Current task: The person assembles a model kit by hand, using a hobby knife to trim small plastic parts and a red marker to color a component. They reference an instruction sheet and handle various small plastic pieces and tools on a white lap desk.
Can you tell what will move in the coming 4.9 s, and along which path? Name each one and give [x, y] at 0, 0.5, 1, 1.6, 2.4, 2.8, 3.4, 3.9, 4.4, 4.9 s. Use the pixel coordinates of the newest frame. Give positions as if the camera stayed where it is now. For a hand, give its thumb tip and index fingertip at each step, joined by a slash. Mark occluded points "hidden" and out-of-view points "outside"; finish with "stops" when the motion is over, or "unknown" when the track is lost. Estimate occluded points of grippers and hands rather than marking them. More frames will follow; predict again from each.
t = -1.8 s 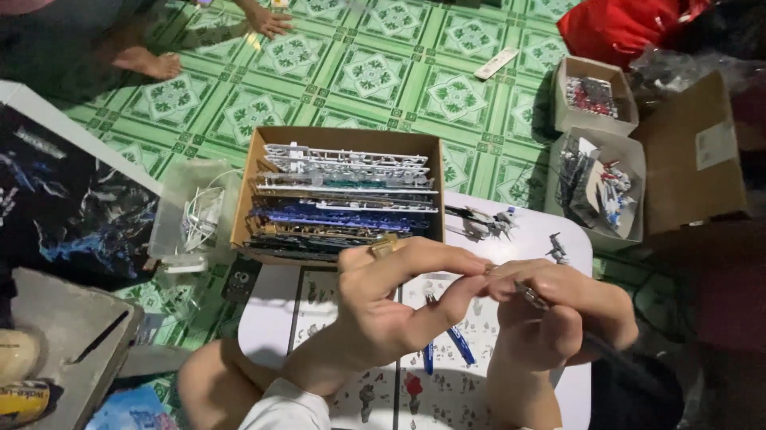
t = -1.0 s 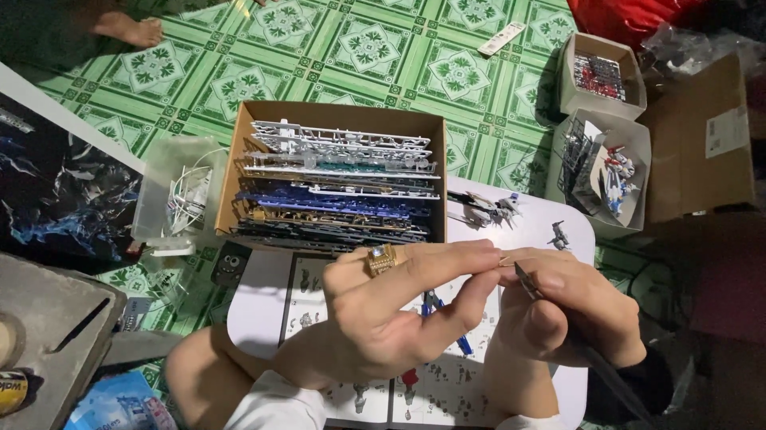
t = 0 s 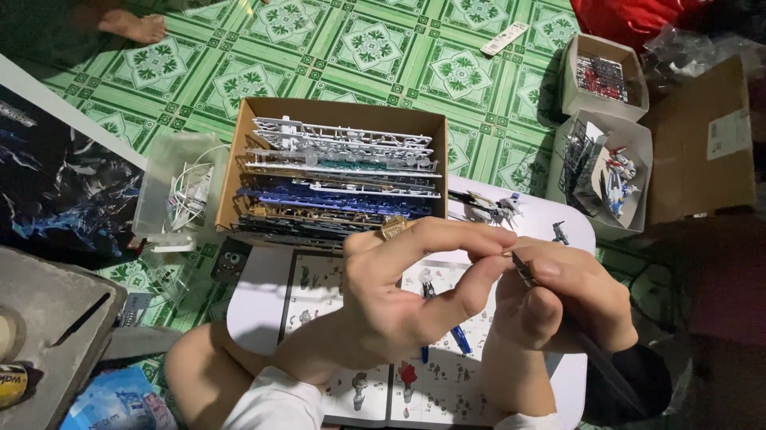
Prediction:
black hobby knife: [578, 333] [574, 336] [572, 339] [570, 334] [572, 341] [571, 341] [580, 344] [576, 348] [576, 352] [598, 362]
tiny gold plastic model part: [506, 253] [511, 255] [510, 252] [514, 253] [521, 255] [519, 256] [523, 264] [522, 268] [522, 272] [523, 276]
left hand: [500, 263]/[501, 251] [502, 267]/[503, 251] [504, 266]/[503, 247] [504, 272]/[505, 253] [515, 272]/[510, 254] [514, 275]/[509, 253] [516, 280]/[511, 260] [516, 284]/[511, 265] [517, 288]/[512, 266] [514, 294]/[512, 274]
right hand: [551, 297]/[546, 273] [558, 301]/[553, 274] [552, 297]/[551, 276] [547, 303]/[543, 272] [555, 303]/[552, 276] [553, 303]/[548, 272] [567, 315]/[553, 277] [559, 316]/[553, 284] [556, 321]/[546, 291] [586, 335]/[565, 293]

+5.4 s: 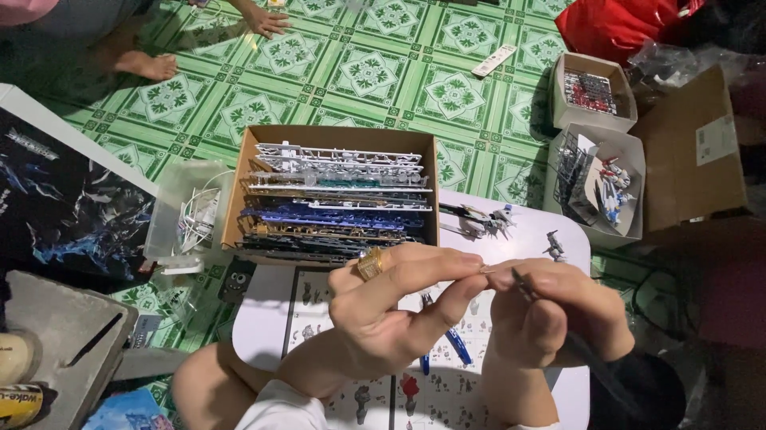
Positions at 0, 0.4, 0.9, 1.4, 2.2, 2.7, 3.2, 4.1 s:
black hobby knife: [577, 344] [554, 347] [550, 346] [549, 345] [551, 344] [547, 343] [572, 326] [574, 322]
left hand: [477, 278]/[472, 263] [480, 280]/[472, 266] [478, 278]/[471, 266] [477, 281]/[472, 267] [480, 279]/[472, 267] [478, 278]/[471, 267] [488, 293]/[485, 269] [474, 298]/[469, 267]
right hand: [556, 309]/[549, 285] [532, 314]/[521, 288] [531, 316]/[528, 293] [526, 312]/[519, 287] [529, 310]/[522, 287] [522, 310]/[513, 286] [519, 287]/[537, 258] [524, 281]/[532, 258]

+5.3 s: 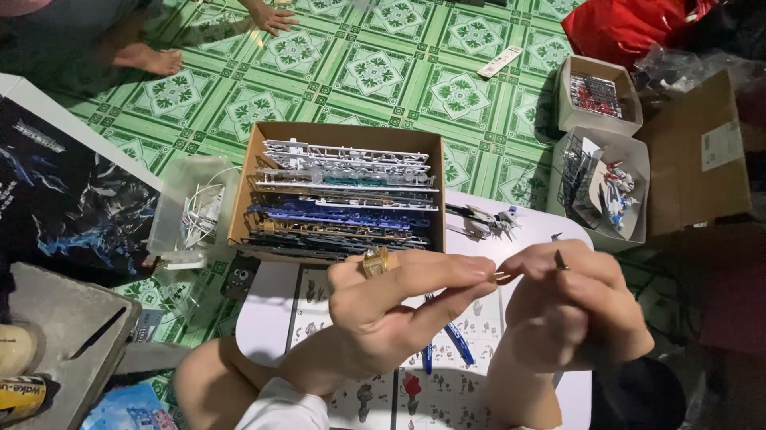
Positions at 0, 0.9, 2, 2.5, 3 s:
black hobby knife: [589, 328] [597, 335] [560, 341] [554, 342] [549, 342]
left hand: [490, 291]/[481, 270] [488, 289]/[489, 267] [480, 284]/[483, 261] [476, 279]/[482, 262] [474, 278]/[479, 265]
right hand: [562, 311]/[563, 281] [581, 306]/[595, 278] [526, 300]/[529, 280] [525, 296]/[527, 282] [516, 298]/[519, 279]

